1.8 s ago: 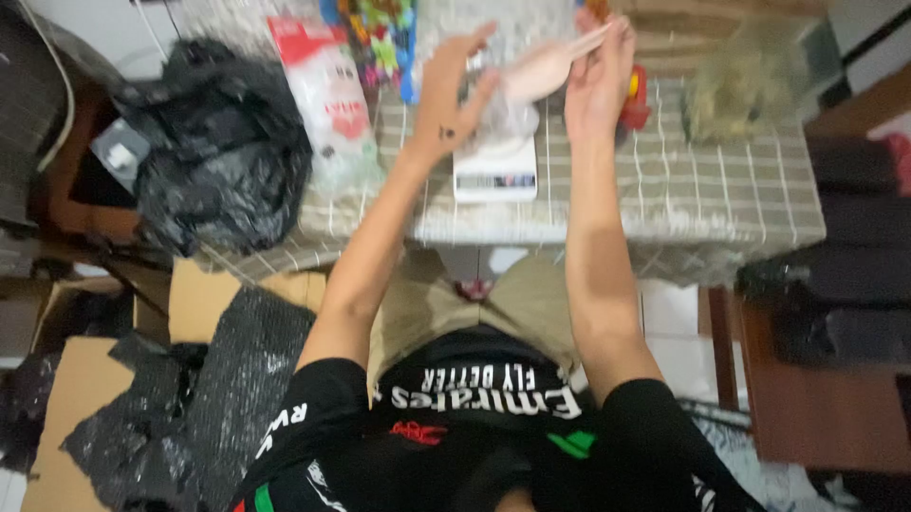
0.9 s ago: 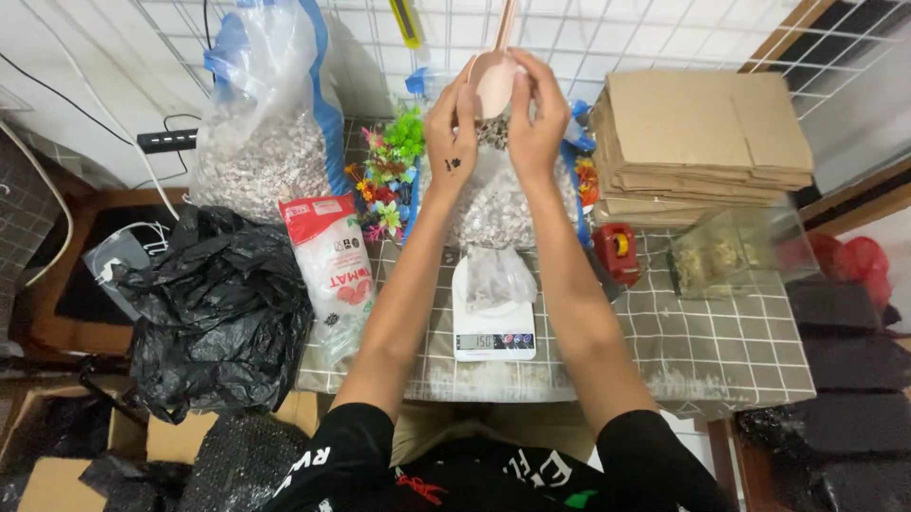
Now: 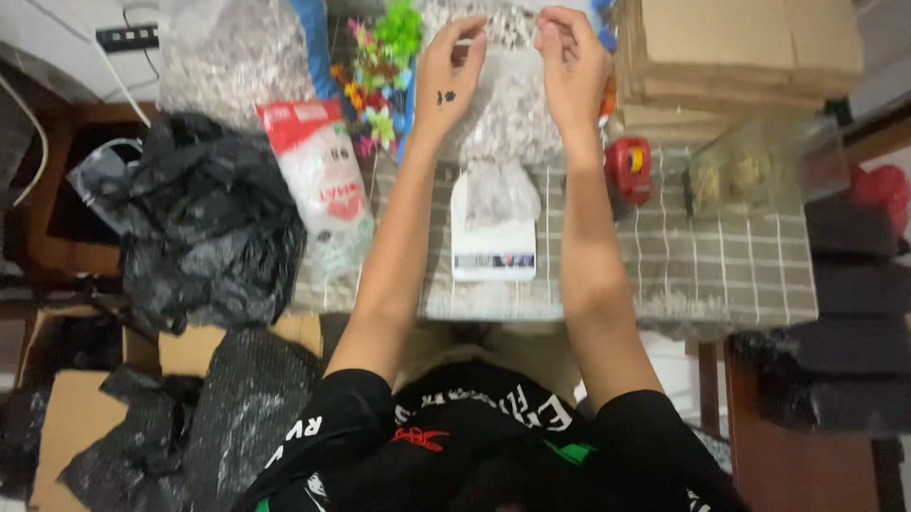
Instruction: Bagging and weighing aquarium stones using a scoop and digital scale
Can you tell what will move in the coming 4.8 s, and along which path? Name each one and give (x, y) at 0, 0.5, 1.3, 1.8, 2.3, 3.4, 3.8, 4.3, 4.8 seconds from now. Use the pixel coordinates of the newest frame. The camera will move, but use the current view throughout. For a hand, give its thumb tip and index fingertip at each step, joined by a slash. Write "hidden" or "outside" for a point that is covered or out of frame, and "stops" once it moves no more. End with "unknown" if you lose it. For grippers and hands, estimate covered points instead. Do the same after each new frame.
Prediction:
small clear bag of stones: (500, 193) (500, 193) (510, 190) (480, 172) (521, 161) (515, 154) (520, 169) (498, 151) (498, 148)
left hand: (481, 41)/(488, 22) (474, 155)/(485, 152) (532, 221)/(521, 158) (454, 132)/(465, 114) (520, 183)/(495, 124) (510, 174)/(502, 134) (507, 177)/(510, 166) (469, 164)/(475, 134) (496, 159)/(505, 140)
right hand: (551, 24)/(542, 18) (548, 145)/(536, 138) (556, 138)/(554, 136) (486, 189)/(493, 146) (528, 152)/(547, 147) (524, 158)/(530, 130) (522, 159)/(521, 159) (480, 178)/(517, 127) (529, 147)/(535, 128)

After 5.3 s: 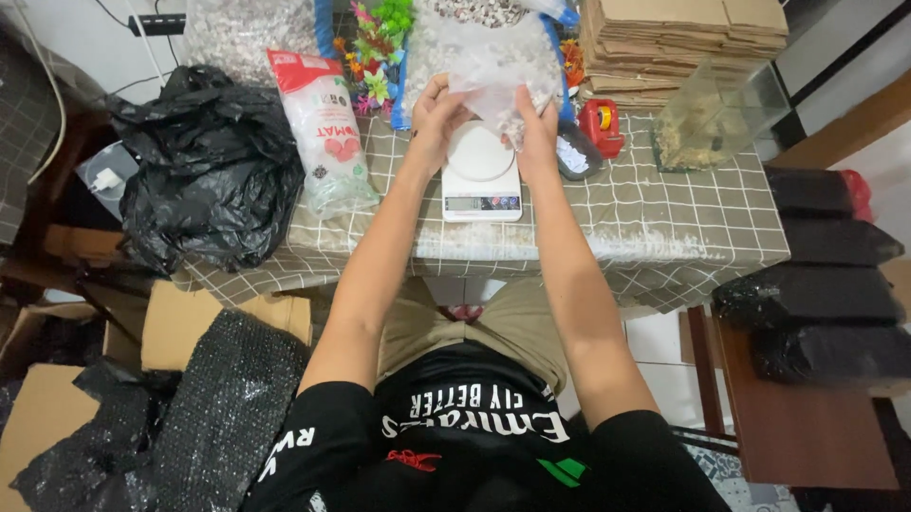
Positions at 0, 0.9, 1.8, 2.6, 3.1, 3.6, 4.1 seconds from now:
small clear bag of stones: (494, 100) (503, 121) (491, 116) (485, 120) (491, 113) (522, 100) (492, 94)
left hand: (465, 94)/(461, 84) (484, 108)/(493, 107) (446, 100)/(448, 90) (447, 93)/(457, 95) (443, 97)/(439, 93) (429, 80)/(432, 85) (471, 97)/(452, 85)
right hand: (520, 87)/(527, 80) (520, 94)/(528, 78) (518, 91)/(535, 88) (512, 94)/(522, 85) (534, 84)/(554, 72) (564, 85)/(572, 88) (511, 96)/(550, 88)

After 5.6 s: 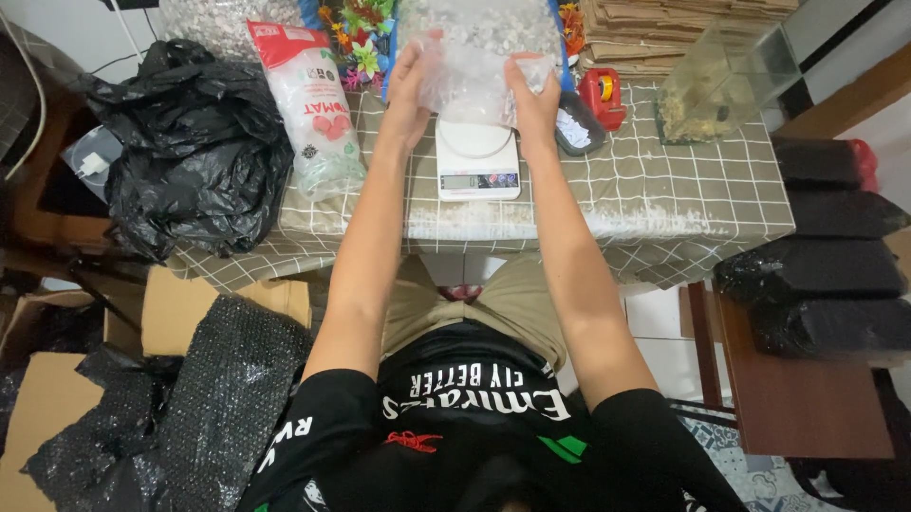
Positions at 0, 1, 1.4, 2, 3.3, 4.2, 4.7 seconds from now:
small clear bag of stones: (474, 85) (491, 67) (466, 79) (463, 94) (464, 111) (468, 101) (463, 82)
left hand: (438, 55)/(444, 36) (471, 71)/(476, 71) (430, 54)/(439, 62) (446, 69)/(457, 78) (444, 84)/(454, 89) (433, 62)/(443, 74) (422, 54)/(432, 52)
right hand: (510, 61)/(549, 65) (515, 60)/(517, 54) (488, 71)/(488, 65) (583, 54)/(541, 32) (530, 69)/(539, 59) (539, 53)/(564, 35) (515, 57)/(555, 23)

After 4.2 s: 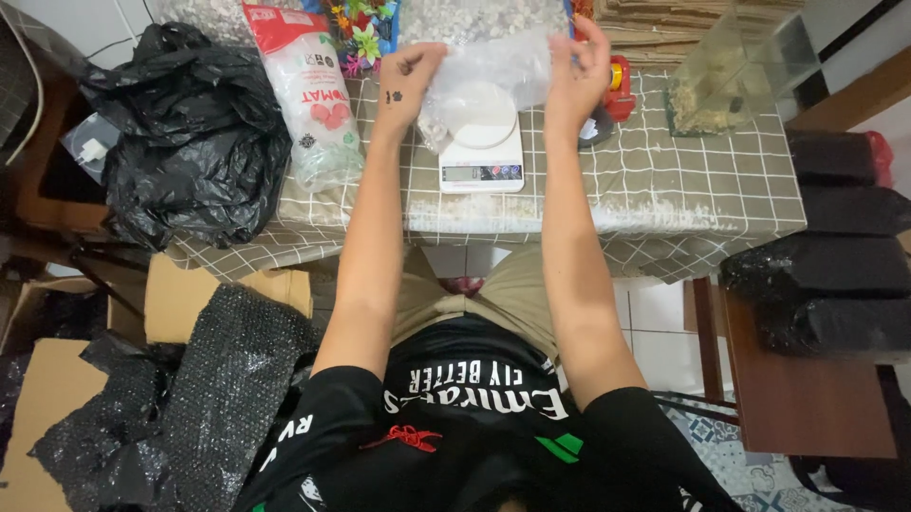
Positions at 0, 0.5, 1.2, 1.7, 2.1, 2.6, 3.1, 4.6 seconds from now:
small clear bag of stones: (477, 88) (473, 68) (470, 34) (476, 63) (460, 68) (502, 64) (489, 54) (480, 39)
left hand: (442, 47)/(451, 59) (430, 39)/(441, 36) (427, 36)/(434, 36) (442, 36)/(441, 31) (349, 29)/(384, 3) (476, 57)/(471, 38) (469, 64)/(477, 61) (466, 56)/(448, 73)
right hand: (552, 38)/(579, 19) (527, 42)/(571, 6) (471, 72)/(485, 91) (504, 50)/(504, 52) (499, 58)/(499, 68) (542, 42)/(538, 45) (499, 62)/(507, 46) (490, 71)/(500, 35)

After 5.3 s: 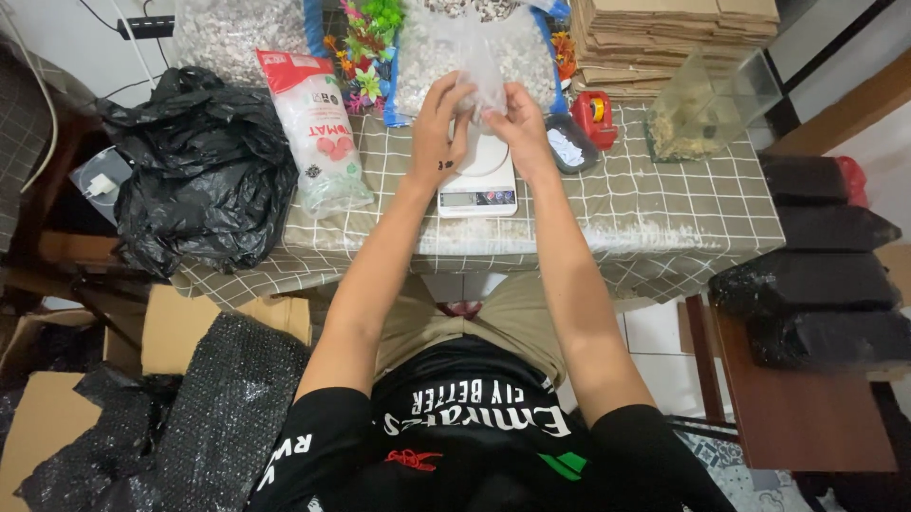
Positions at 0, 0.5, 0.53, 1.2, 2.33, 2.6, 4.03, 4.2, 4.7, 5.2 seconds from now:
small clear bag of stones: (481, 88) (491, 101) (491, 103) (489, 99) (490, 101) (466, 95) (469, 116) (465, 126) (472, 135) (472, 135)
left hand: (464, 111)/(474, 88) (474, 108)/(476, 90) (475, 108)/(477, 91) (468, 99)/(476, 94) (479, 111)/(472, 92) (454, 91)/(426, 53) (462, 107)/(445, 79) (444, 119)/(440, 100) (246, 145)/(233, 120) (269, 164)/(223, 126)
right hand: (482, 111)/(491, 94) (512, 89)/(509, 93) (514, 87)/(508, 93) (506, 91)/(507, 95) (518, 85)/(512, 82) (480, 108)/(487, 81) (483, 105)/(491, 108) (478, 103)/(489, 119) (313, 133)/(296, 114) (285, 111)/(273, 97)

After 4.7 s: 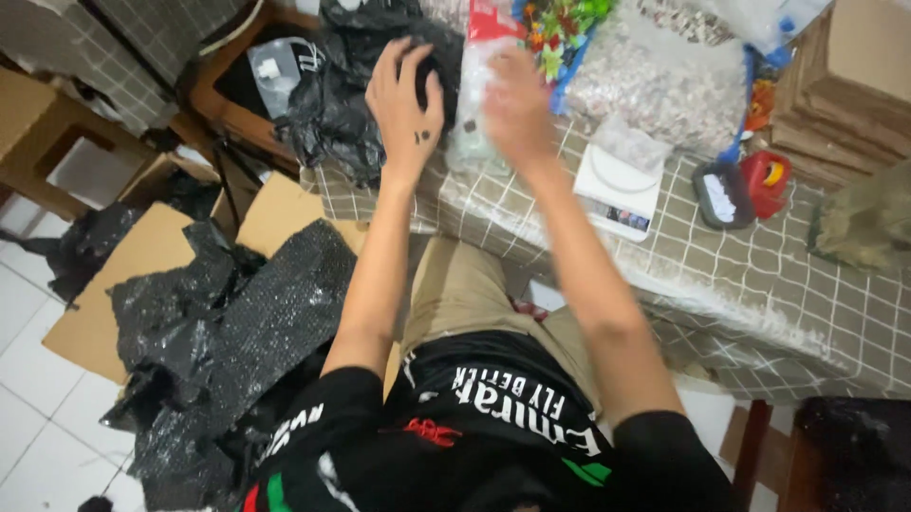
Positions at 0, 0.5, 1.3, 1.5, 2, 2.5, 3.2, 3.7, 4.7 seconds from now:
black plastic bag: (420, 50) (410, 36) (431, 53) (443, 48) (553, 24) (680, 110) (746, 89) (680, 81) (651, 86)
left hand: (429, 77)/(430, 50) (434, 102)/(418, 52) (420, 90)/(388, 52) (435, 89)/(418, 52) (422, 66)/(405, 32) (649, 126)/(662, 70) (651, 122)/(651, 108) (608, 103)/(621, 101) (631, 101)/(619, 101)
right hand: (489, 89)/(485, 66) (463, 60)/(459, 44) (475, 24)/(471, 13) (488, 14)/(486, 20) (632, 12)/outside (721, 134)/(739, 121) (733, 138)/(726, 135) (671, 128)/(697, 102) (641, 129)/(651, 120)

